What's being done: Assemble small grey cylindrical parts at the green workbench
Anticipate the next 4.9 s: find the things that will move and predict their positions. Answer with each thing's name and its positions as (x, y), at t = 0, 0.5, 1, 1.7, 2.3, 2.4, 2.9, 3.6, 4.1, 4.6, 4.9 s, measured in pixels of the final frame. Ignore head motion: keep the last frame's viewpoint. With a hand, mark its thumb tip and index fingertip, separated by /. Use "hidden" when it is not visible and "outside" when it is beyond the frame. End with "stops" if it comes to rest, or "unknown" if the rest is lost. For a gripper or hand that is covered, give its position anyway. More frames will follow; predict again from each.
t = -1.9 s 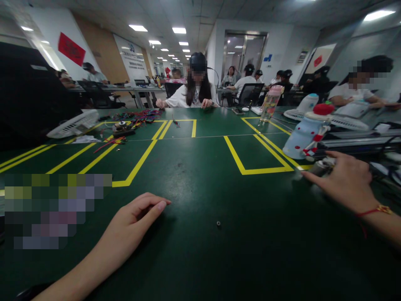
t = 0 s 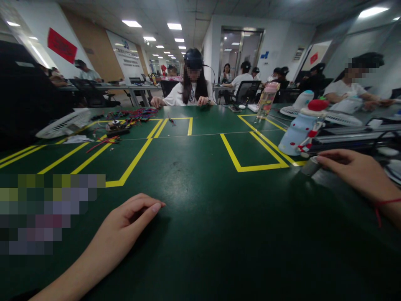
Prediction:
grey metal cylinder: (311, 166) (313, 166) (215, 212) (224, 206) (290, 166) (313, 165) (317, 168) (317, 168) (317, 168) (298, 165) (219, 208)
small dark metal ring: hidden hidden hidden (211, 199) (217, 220) (217, 220) hidden hidden hidden hidden hidden
left hand: (161, 206)/(163, 208) (162, 207)/(163, 209) (162, 207)/(163, 210) (212, 203)/(216, 202) (164, 197)/(167, 191) (154, 195)/(157, 191) (156, 197)/(158, 195) (155, 197)/(158, 197) (157, 197)/(158, 197) stops
right hand: (318, 159)/(321, 158) (306, 169)/(319, 159) (221, 230)/(213, 207) (225, 223)/(221, 193) (283, 171)/(288, 161) (301, 167)/(308, 161) (221, 224)/(216, 212) (319, 157)/(324, 160) (320, 158)/(327, 159) (294, 169)/(302, 159) (228, 219)/(225, 205)

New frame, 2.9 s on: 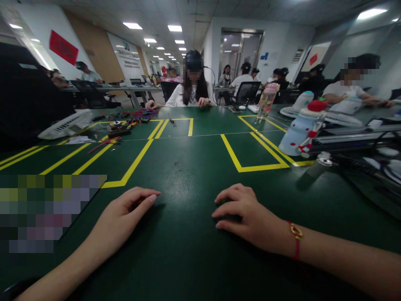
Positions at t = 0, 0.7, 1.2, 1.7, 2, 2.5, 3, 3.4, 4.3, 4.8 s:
grey metal cylinder: (319, 166) (319, 166) (319, 166) (298, 165) (220, 208) (220, 209) (228, 207) (300, 171) (319, 170) (319, 170)
small dark metal ring: hidden hidden hidden hidden hidden hidden (219, 219) (216, 220) (303, 155) hidden
left hand: (158, 197)/(159, 195) (157, 197)/(159, 197) (158, 197)/(160, 197) (160, 199)/(160, 199) (158, 200)/(159, 199) (215, 208)/(221, 205) (214, 221)/(219, 219) (168, 202)/(172, 197) (167, 213)/(172, 205) (166, 215)/(171, 203)
right hand: (222, 223)/(217, 212) (319, 157)/(324, 160) (320, 158)/(327, 159) (295, 169)/(302, 159) (229, 218)/(226, 204) (221, 229)/(221, 196) (229, 221)/(224, 201) (292, 174)/(298, 164) (306, 162)/(307, 161) (328, 161)/(332, 163)

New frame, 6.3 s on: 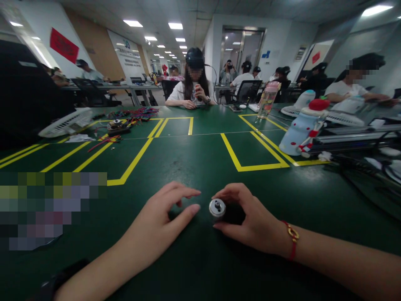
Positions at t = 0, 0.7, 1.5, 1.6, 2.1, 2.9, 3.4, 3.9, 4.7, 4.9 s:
grey metal cylinder: (217, 210) (231, 205) (327, 170) (327, 170) (327, 170) (327, 170) (327, 171) (232, 201) (227, 206) (225, 206)
small dark metal ring: (217, 206) (217, 219) (216, 220) (216, 220) hidden hidden hidden hidden (228, 202) (226, 200)
left hand: (197, 206)/(202, 196) (215, 225)/(221, 213) (159, 198)/(161, 192) (158, 199)/(161, 192) (160, 199)/(163, 194) (160, 202)/(162, 197) (160, 202)/(163, 197) (159, 201)/(161, 196) (214, 203)/(218, 202) (224, 198)/(227, 200)
right hand: (219, 230)/(218, 197) (231, 218)/(226, 198) (263, 193)/(262, 173) (231, 220)/(226, 201) (326, 155)/(331, 157) (334, 162)/(338, 164) (322, 173)/(337, 165) (242, 215)/(241, 194) (226, 221)/(224, 197) (225, 220)/(225, 197)

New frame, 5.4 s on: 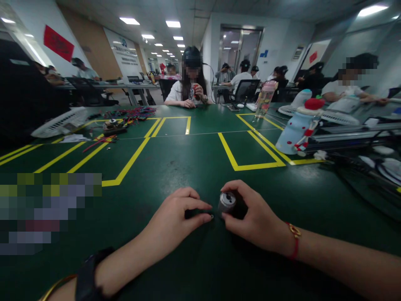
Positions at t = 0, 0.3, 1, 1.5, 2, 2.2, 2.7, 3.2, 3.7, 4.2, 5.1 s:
grey metal cylinder: (226, 203) (315, 167) (322, 169) (322, 169) (322, 169) (322, 169) (255, 186) (213, 207) (225, 206) (307, 173) (319, 173)
small dark metal ring: (212, 217) (212, 217) hidden hidden hidden hidden hidden (214, 204) (213, 215) (212, 219) hidden
left hand: (210, 215)/(214, 211) (152, 201)/(155, 196) (152, 201)/(154, 194) (152, 202)/(154, 195) (152, 202)/(154, 196) (151, 203)/(154, 196) (152, 203)/(154, 197) (191, 203)/(197, 195) (209, 215)/(213, 216) (150, 199)/(154, 197) (154, 200)/(156, 204)
right hand: (227, 213)/(223, 192) (303, 170)/(313, 158) (229, 200)/(227, 198) (330, 160)/(332, 162) (330, 161)/(331, 161) (329, 161)/(333, 161) (258, 192)/(262, 176) (214, 230)/(216, 192) (225, 218)/(220, 198) (297, 175)/(307, 164) (313, 156)/(314, 155)

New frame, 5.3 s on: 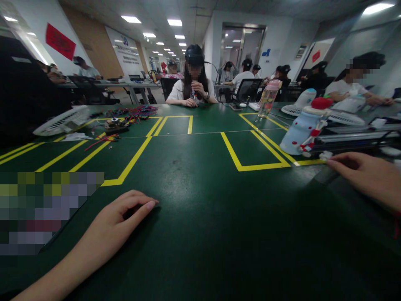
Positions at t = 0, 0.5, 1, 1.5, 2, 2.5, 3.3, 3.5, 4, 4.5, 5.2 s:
grey metal cylinder: (326, 174) (326, 174) (322, 172) (219, 210) (222, 210) (264, 180) (323, 167) (323, 167) (323, 167) (316, 167) (317, 165)
small dark metal ring: hidden hidden hidden hidden (221, 205) (217, 218) hidden hidden hidden hidden hidden
left hand: (157, 203)/(159, 206) (155, 204)/(158, 206) (158, 202)/(159, 206) (157, 204)/(158, 204) (216, 198)/(220, 199) (205, 213)/(210, 200) (157, 201)/(161, 196) (158, 201)/(162, 198) (157, 205)/(161, 200) stops
right hand: (330, 163)/(331, 163) (337, 164)/(341, 165) (314, 177)/(331, 167) (220, 229)/(217, 207) (225, 225)/(224, 198) (260, 188)/(261, 170) (217, 217)/(214, 216) (276, 173)/(273, 171) (332, 163)/(334, 163) (326, 158)/(327, 157) (311, 168)/(326, 160)

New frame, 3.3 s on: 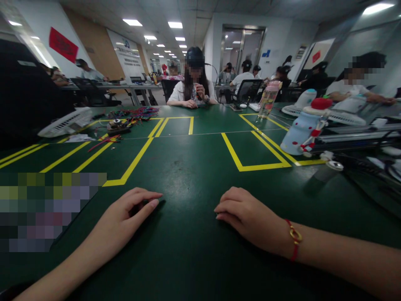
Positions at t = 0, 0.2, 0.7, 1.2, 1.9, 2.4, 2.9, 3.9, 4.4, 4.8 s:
grey metal cylinder: (329, 171) (329, 171) (329, 171) (315, 166) (316, 165) (220, 209) (224, 209) (327, 171) stops
small dark metal ring: hidden hidden hidden hidden hidden hidden (225, 201) (216, 220) hidden hidden
left hand: (159, 201)/(163, 196) (160, 201)/(164, 198) (159, 204)/(162, 200) (160, 204)/(164, 200) (160, 207)/(164, 202) (160, 206)/(163, 202) (221, 199)/(227, 200) (157, 201)/(159, 198) (159, 200)/(160, 199) (160, 201)/(162, 200)
right hand: (218, 216)/(215, 216) (276, 173)/(273, 170) (333, 163)/(334, 162) (326, 158)/(328, 157) (311, 168)/(326, 159) (220, 228)/(219, 209) (220, 226)/(225, 198) (313, 172)/(327, 157) (231, 207)/(228, 205) (335, 163)/(338, 164)

